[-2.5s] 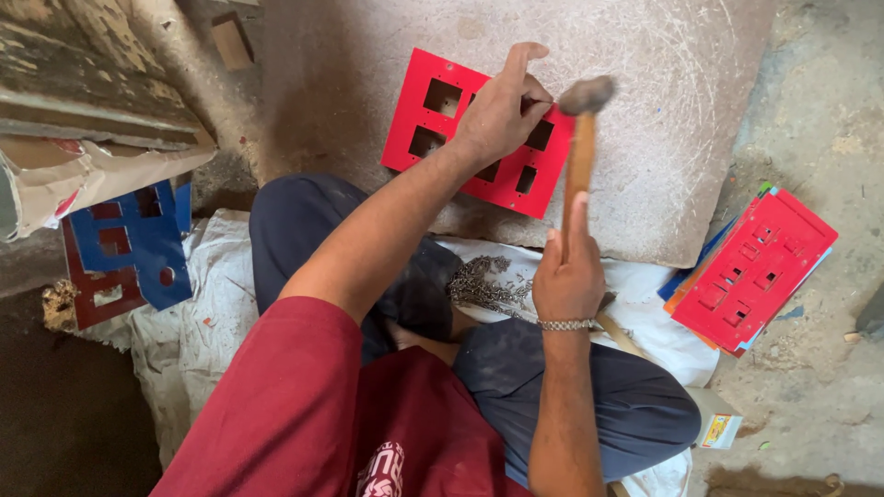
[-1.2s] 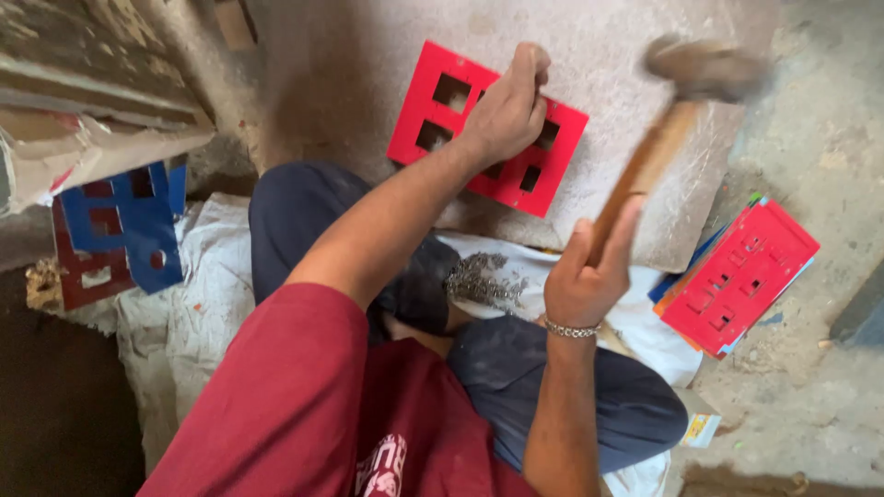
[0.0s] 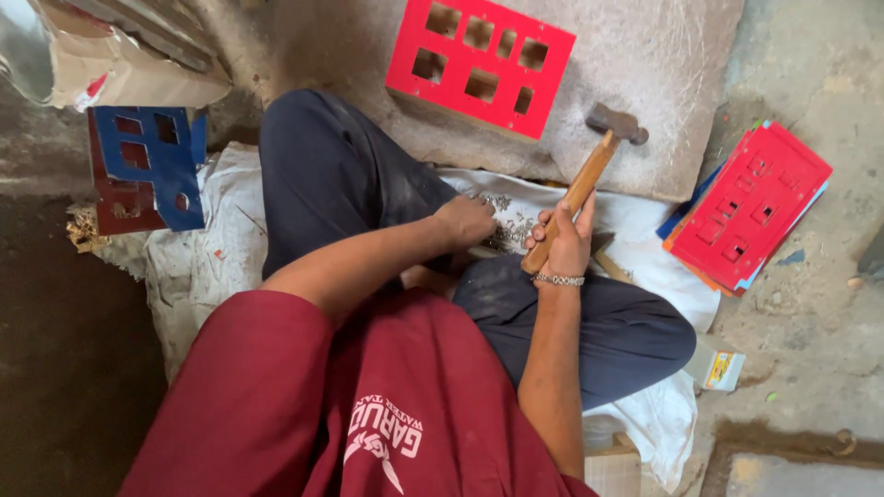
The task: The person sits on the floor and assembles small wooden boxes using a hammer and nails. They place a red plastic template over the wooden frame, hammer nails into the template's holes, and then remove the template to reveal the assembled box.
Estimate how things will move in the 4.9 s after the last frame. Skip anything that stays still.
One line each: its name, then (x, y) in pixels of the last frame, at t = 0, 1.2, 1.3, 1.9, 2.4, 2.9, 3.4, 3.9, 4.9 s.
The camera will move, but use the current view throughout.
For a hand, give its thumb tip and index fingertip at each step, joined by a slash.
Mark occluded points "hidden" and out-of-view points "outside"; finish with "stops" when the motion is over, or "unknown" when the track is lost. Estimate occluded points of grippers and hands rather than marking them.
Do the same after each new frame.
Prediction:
hammer with wooden handle: (587, 179) (591, 175) (592, 176) (595, 174) (592, 175) (502, 59) (481, 11) (485, 7) (652, 4)
left hand: (480, 232)/(481, 229) (447, 79)/(453, 75) (446, 64)/(454, 60) outside outside outside outside outside outside
right hand: (565, 204)/(591, 185) (566, 202)/(592, 181) (567, 202)/(593, 182) (573, 199)/(597, 177) (582, 180)/(604, 162) (487, 125)/(515, 71) (471, 81)/(493, 23) (471, 79)/(492, 19) (551, 43)/(635, 11)

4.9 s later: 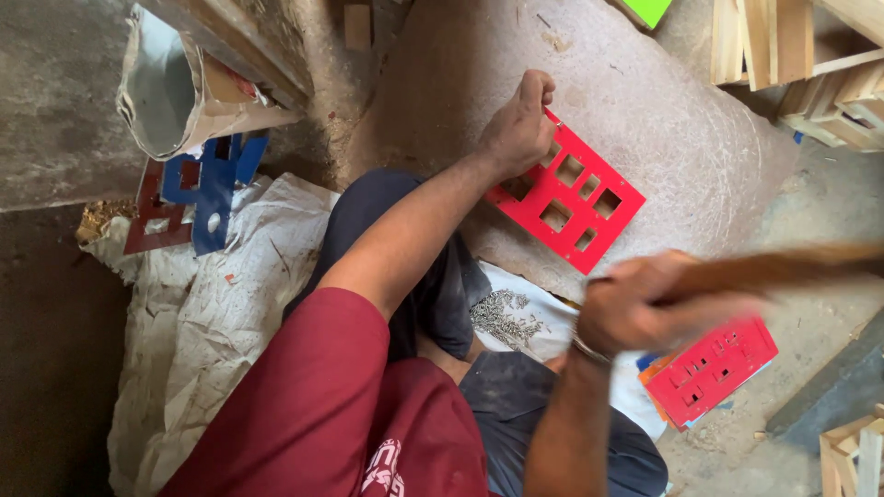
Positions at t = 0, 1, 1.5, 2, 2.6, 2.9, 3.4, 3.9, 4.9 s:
hammer with wooden handle: (767, 272) (580, 175) (601, 308) (606, 320) (585, 308) (593, 312) (600, 322) stops
wooden box with red cut-out top: (564, 191) (564, 191) (562, 172) (579, 174) (555, 194) (549, 187) stops
left hand: (543, 117)/(546, 85) (539, 125)/(543, 99) (496, 203)/(590, 142) (565, 249)/(540, 166) (542, 190)/(511, 153) (518, 287)/(527, 274) (486, 309)/(489, 304) (489, 316)/(492, 312) (610, 196)/(617, 191)
right hand: (664, 251)/(745, 263) (543, 228)/(585, 196) (563, 326)/(610, 310) (569, 333)/(611, 321) (556, 320)/(595, 305) (570, 323)/(604, 311) (576, 330)/(607, 317) stops

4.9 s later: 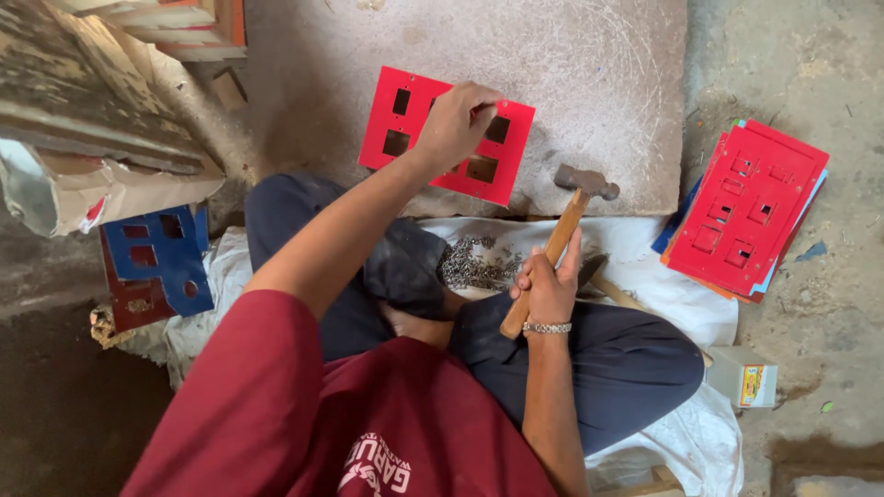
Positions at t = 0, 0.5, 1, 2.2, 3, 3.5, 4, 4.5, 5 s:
hammer with wooden handle: (562, 232) (563, 228) (545, 170) (602, 107) (533, 120) (553, 161) (571, 245) (576, 249) (571, 240)
left hand: (491, 111)/(496, 102) (505, 103)/(510, 99) (503, 108)/(509, 101) (495, 100)/(487, 60) (490, 94)/(484, 68) (493, 99)/(487, 73) (497, 290)/(504, 273) (492, 287)/(493, 282) (416, 132)/(428, 119)
right hand: (536, 250)/(576, 226) (534, 248)/(577, 224) (520, 223)/(553, 184) (559, 184)/(598, 148) (521, 179)/(550, 137) (523, 211)/(558, 174) (545, 258)/(586, 233) (549, 263)/(591, 237) (543, 252)/(588, 228)

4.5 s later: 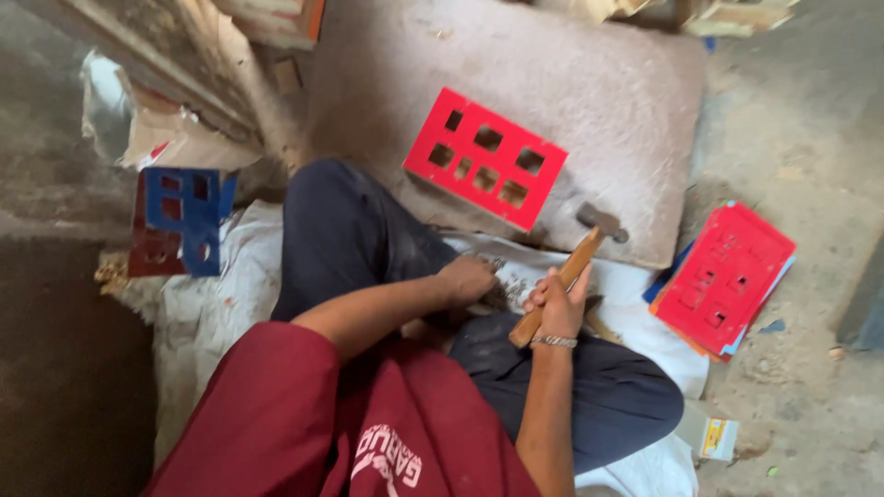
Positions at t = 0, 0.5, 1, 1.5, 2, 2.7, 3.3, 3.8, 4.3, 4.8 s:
hammer with wooden handle: (573, 265) (570, 256) (570, 251) (542, 206) (485, 105) (492, 108) (477, 107) (486, 99) (499, 145) (597, 267)
wooden box with red cut-out top: (485, 160) (485, 160) (485, 160) (485, 160) (485, 160) (485, 160) (485, 160) (485, 160) (485, 160) (514, 173)
left hand: (486, 293)/(486, 289) (452, 137)/(466, 128) (462, 90)/(470, 87) (462, 92)/(469, 90) (462, 87)/(452, 38) (465, 88)/(450, 36) (450, 85)/(443, 52) (450, 85)/(445, 56) (449, 89)/(443, 63) (465, 174)/(482, 157)
right hand: (550, 272)/(586, 258) (546, 262)/(584, 249) (544, 260)/(585, 246) (509, 236)/(554, 207) (474, 164)/(494, 119) (479, 167)/(499, 121) (473, 157)/(495, 114) (475, 150)/(501, 107) (481, 183)/(509, 142) (573, 268)/(612, 253)

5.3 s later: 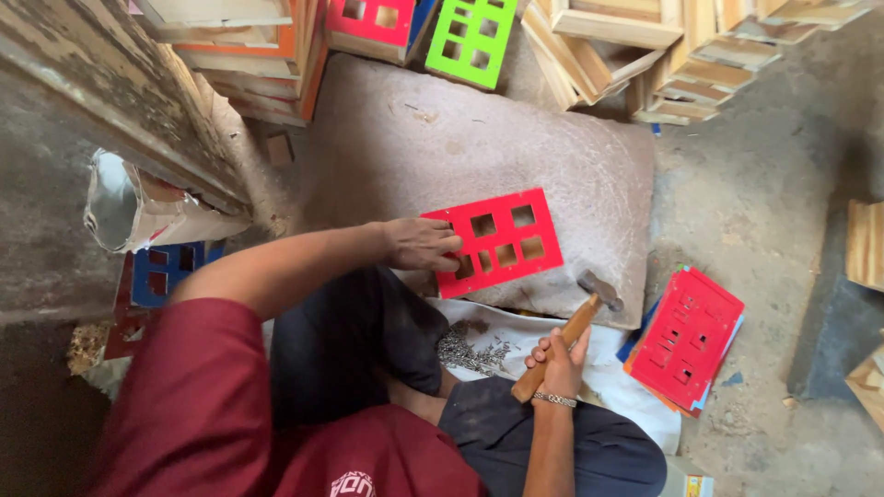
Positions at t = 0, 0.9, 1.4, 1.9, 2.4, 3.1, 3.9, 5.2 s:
hammer with wooden handle: (575, 327) (598, 275) (599, 284) (589, 290) (587, 289) (691, 276) (523, 329) (588, 332)
wooden box with red cut-out top: (492, 243) (475, 13) (473, 37) stops
open plain wooden box: (616, 11) (616, 11) (593, 48) (510, 222) (515, 193) (511, 207) (513, 206) (502, 228)
left hand: (436, 258)/(446, 260) (546, 38)/(545, 10) (527, 120)/(537, 91) (472, 216)/(470, 191) (490, 184)/(496, 164) (497, 199)/(502, 190) (466, 207)/(458, 153) (444, 219)/(473, 197)
right hand: (555, 331)/(586, 320) (567, 298)/(599, 299) (557, 300)/(586, 298) (550, 296)/(578, 292) (557, 293)/(578, 285) (606, 302)/(664, 292) (507, 357)/(542, 322) (551, 342)/(606, 330)

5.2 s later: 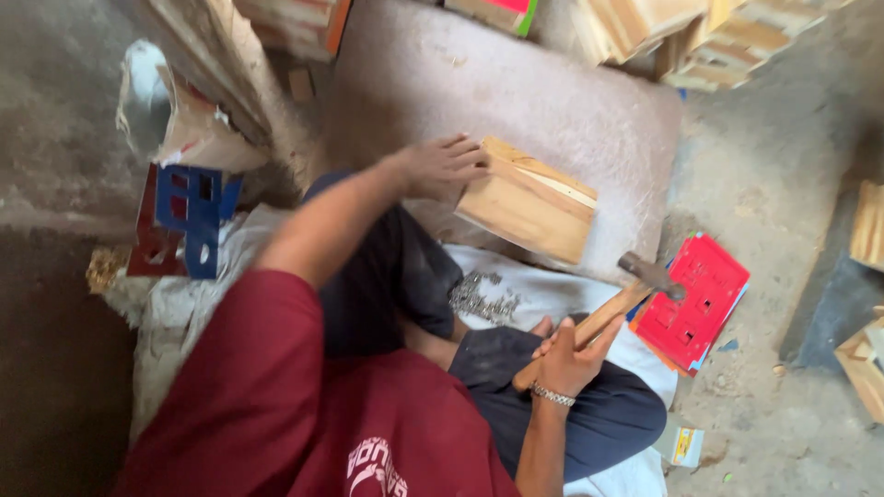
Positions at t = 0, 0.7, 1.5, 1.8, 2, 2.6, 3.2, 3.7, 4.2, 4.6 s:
hammer with wooden handle: (608, 315) (580, 199) (549, 240) (587, 273) (580, 266) (581, 271) (590, 272) stops
open plain wooden box: (526, 202) (516, 190) (510, 181) (545, 183) (567, 167) (527, 179) (499, 201) (563, 197) (511, 154) (511, 154)
red plastic cut-out panel: (691, 304) (691, 304) (691, 304) (691, 304) (691, 304) (691, 304) (700, 298) (706, 302) (540, 189) (495, 197)
left hand: (461, 187)/(494, 166) (473, 214)/(465, 200) (475, 201)/(470, 189) (504, 187)/(483, 166) (531, 151)/(511, 132) (505, 241)/(537, 204) (426, 234)/(441, 232) (518, 249)/(527, 230) (438, 128)/(435, 125) (449, 141)/(448, 132)
right hand: (563, 322)/(619, 314) (536, 255)/(576, 234) (521, 273)/(562, 248) (557, 289)/(602, 274) (546, 282)/(590, 263) (557, 279)/(585, 273) (648, 307)/(659, 315) (658, 312)/(665, 325) (546, 256)/(558, 244) (514, 253)/(535, 222)

